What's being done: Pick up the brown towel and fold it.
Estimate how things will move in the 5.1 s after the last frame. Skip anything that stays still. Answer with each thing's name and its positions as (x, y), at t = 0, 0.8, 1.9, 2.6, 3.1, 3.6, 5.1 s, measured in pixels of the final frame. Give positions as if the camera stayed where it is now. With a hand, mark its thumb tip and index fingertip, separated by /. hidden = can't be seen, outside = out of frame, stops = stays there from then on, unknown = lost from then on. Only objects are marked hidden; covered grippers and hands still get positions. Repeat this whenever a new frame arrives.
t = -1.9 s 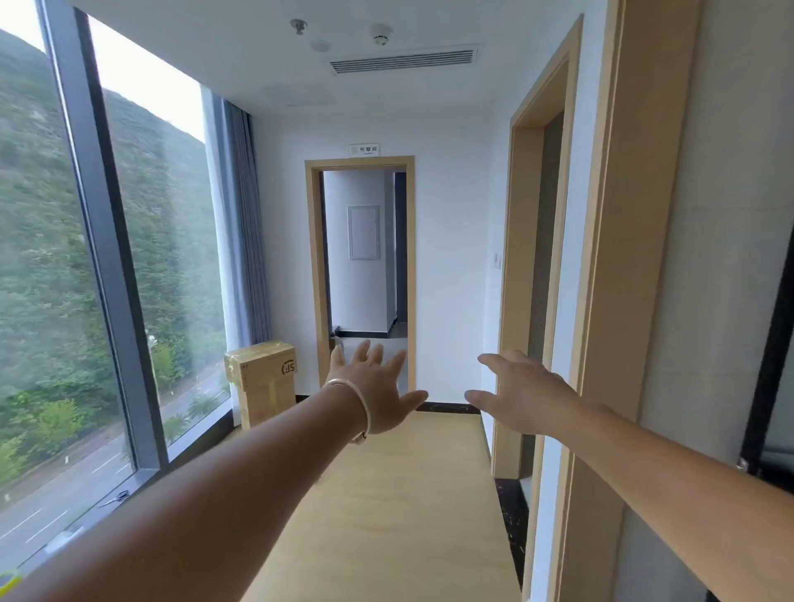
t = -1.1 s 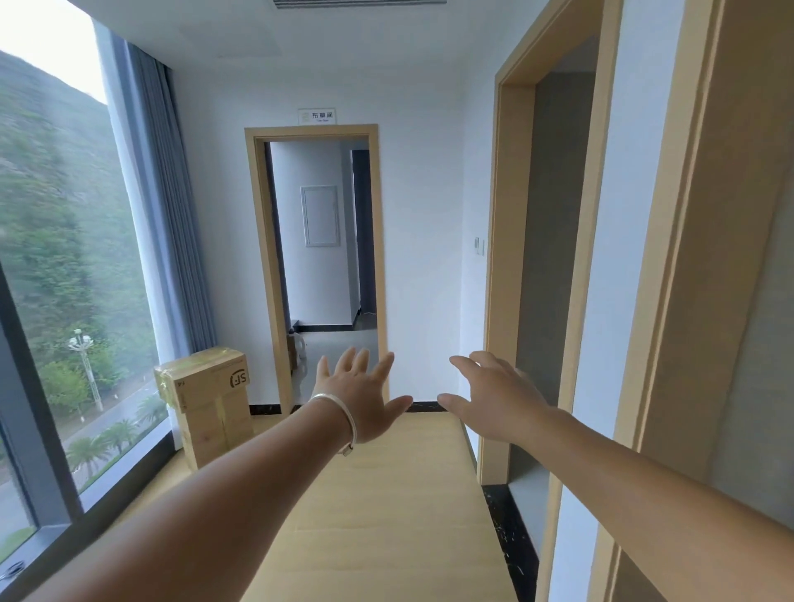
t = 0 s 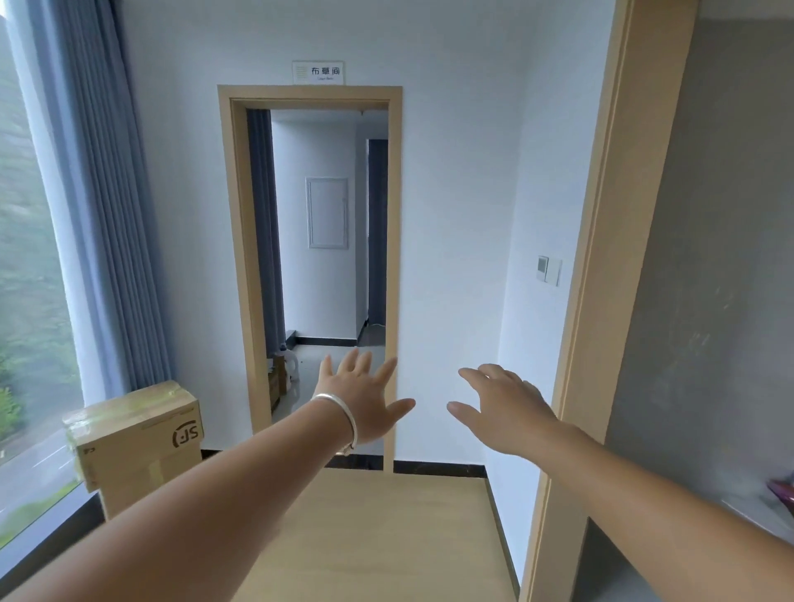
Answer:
left hand: (412, 397)/(395, 350) (414, 311)/(402, 294) (312, 292)/(299, 284) (184, 340)/(157, 339) (171, 434)/(147, 445) (194, 495)/(174, 508) (241, 547)/(239, 546)
right hand: (452, 398)/(461, 366) (431, 311)/(435, 300) (319, 289)/(318, 281) (195, 327)/(183, 323) (184, 405)/(172, 406) (212, 470)/(204, 471) (221, 525)/(219, 529)

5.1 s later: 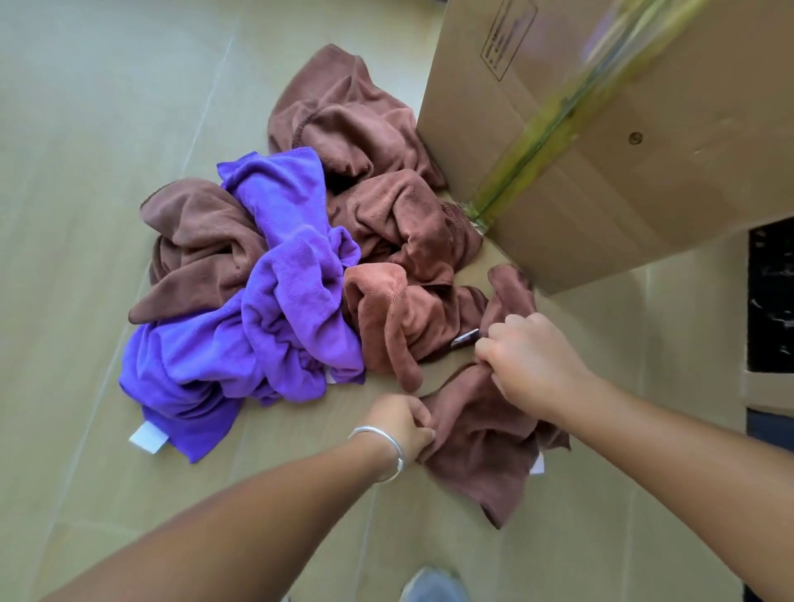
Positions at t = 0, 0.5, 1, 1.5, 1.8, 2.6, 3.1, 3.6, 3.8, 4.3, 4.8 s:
brown towel: (484, 428) outside hidden hidden hidden hidden outside outside outside outside outside
left hand: (430, 433)/(430, 430) outside unknown
right hand: (492, 361)/(482, 357) outside/(621, 601) unknown

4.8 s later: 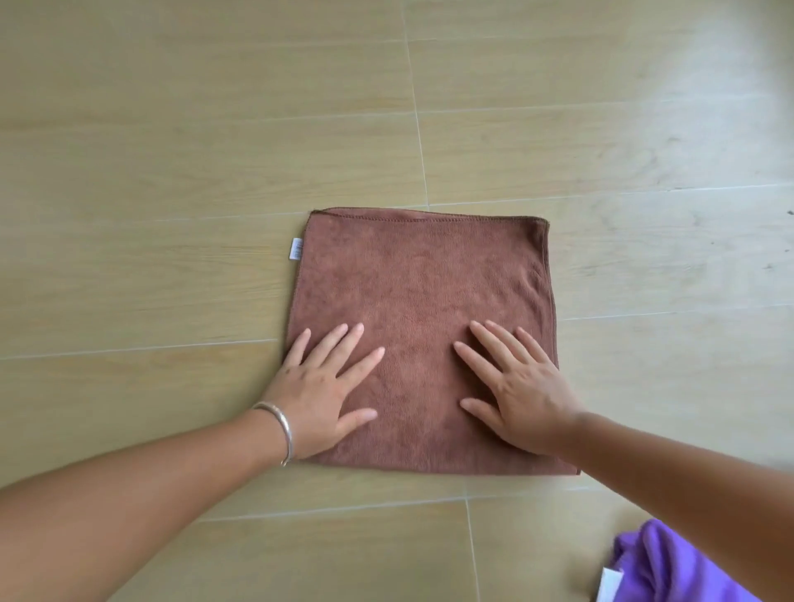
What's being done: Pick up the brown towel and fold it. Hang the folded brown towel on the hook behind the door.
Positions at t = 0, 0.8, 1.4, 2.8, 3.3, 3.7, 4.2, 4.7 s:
brown towel: (424, 338) (434, 313) hidden hidden hidden hidden hidden hidden
left hand: (375, 408)/(379, 345) (288, 416)/(316, 364) unknown
right hand: (462, 397)/(461, 343) (561, 433)/(551, 408) unknown

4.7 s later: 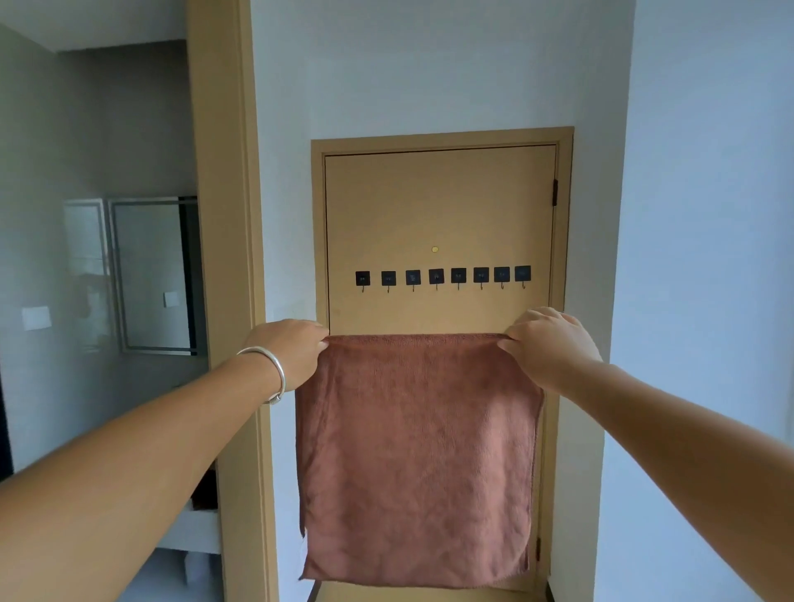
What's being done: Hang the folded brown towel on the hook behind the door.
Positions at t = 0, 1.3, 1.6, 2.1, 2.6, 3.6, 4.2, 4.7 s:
brown towel: (419, 459) (372, 336) (369, 329) (362, 313) (362, 305) (363, 318) (371, 309) hidden
left hand: (318, 335)/(311, 355) (331, 290)/(330, 295) (330, 291)/(328, 297) (328, 289)/(336, 284) (345, 283)/(346, 281) (351, 316)/(349, 317) (399, 277)/(404, 269) (467, 284)/(469, 268)
right hand: (499, 335)/(502, 342) (410, 292)/(415, 298) (399, 290)/(401, 294) (390, 288)/(378, 288) (378, 283)/(372, 280) (373, 311)/(370, 304) (419, 283)/(415, 276) (478, 286)/(485, 276)

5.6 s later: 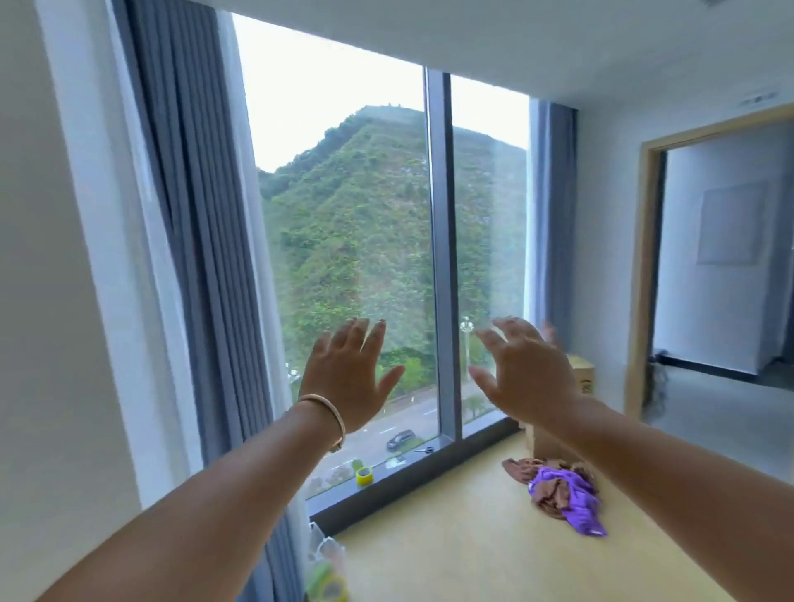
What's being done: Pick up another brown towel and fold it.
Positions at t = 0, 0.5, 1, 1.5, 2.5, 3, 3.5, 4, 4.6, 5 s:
left hand: (402, 363)/(381, 316) (718, 361)/(692, 313) outside outside outside outside (787, 284)/(782, 274) (684, 291)/(672, 283) (597, 312)/(583, 307) (570, 349)/(557, 347)
right hand: (468, 366)/(475, 326) outside outside outside outside outside outside (702, 289)/(696, 282) (611, 311)/(602, 306) (584, 344)/(574, 341)

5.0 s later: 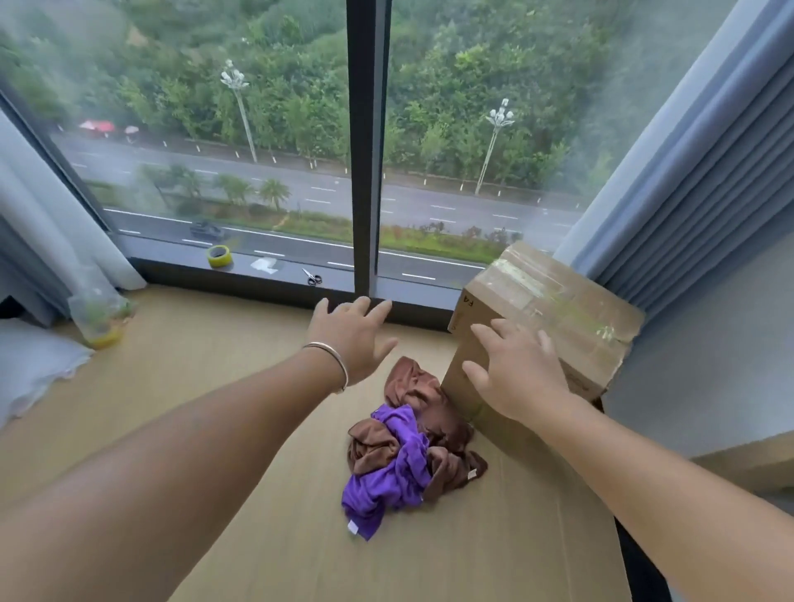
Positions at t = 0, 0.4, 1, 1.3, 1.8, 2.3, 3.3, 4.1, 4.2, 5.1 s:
brown towel: (452, 470) (452, 470) (452, 470) (449, 466) (394, 481) (290, 532) (305, 528) (288, 525) (288, 530) (133, 521)
left hand: (395, 334)/(388, 295) (374, 416)/(367, 391) (440, 496)/(440, 481) (444, 492)/(439, 481) (368, 497)/(363, 495) (273, 600)/(261, 581) (334, 568)/(329, 557) (302, 538)/(289, 545) (281, 529)/(265, 538) (80, 505)/(82, 514)
right hand: (467, 356)/(474, 319) (427, 425)/(430, 402) (459, 496)/(465, 483) (465, 504)/(470, 492) (412, 485)/(413, 469) (337, 539)/(335, 522) (367, 517)/(370, 519) (289, 517)/(291, 511) (271, 507)/(276, 502) (68, 486)/(80, 489)

